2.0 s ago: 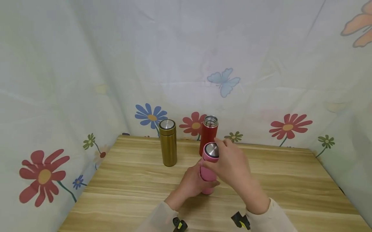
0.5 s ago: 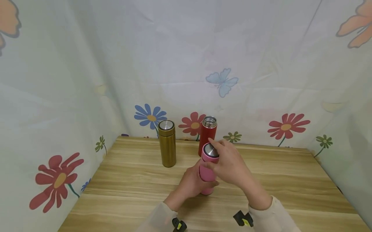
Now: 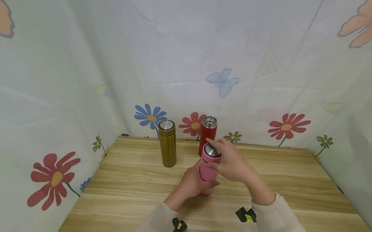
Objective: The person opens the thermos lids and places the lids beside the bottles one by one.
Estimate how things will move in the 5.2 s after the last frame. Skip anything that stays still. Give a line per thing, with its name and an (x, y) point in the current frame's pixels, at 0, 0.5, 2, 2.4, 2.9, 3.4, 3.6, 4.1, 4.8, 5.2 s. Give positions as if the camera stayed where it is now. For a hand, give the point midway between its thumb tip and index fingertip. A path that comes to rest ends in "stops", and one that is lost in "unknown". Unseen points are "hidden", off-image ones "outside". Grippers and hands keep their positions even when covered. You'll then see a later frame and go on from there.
pink thermos lid with steel top: (212, 153) (212, 153) (211, 152) (211, 152) (212, 152) (212, 153) (213, 153) (212, 151) (219, 147) (223, 149)
right hand: (204, 151) (204, 153) (204, 152) (205, 151) (205, 152) (206, 152) (205, 151) (205, 149) (210, 145) (214, 146)

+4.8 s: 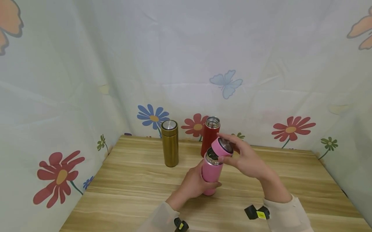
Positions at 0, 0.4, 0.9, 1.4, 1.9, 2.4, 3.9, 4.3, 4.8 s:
pink thermos bottle: (211, 175) (211, 174) (212, 173) (212, 173) (212, 173) (212, 174) (211, 174) (210, 173) (211, 164)
pink thermos lid with steel top: (223, 148) (227, 150) (230, 154) (230, 161) (229, 167) (228, 172) (229, 175) (230, 175) (230, 171)
right hand: (214, 146) (218, 146) (221, 152) (222, 159) (220, 165) (220, 169) (222, 172) (222, 172) (223, 169)

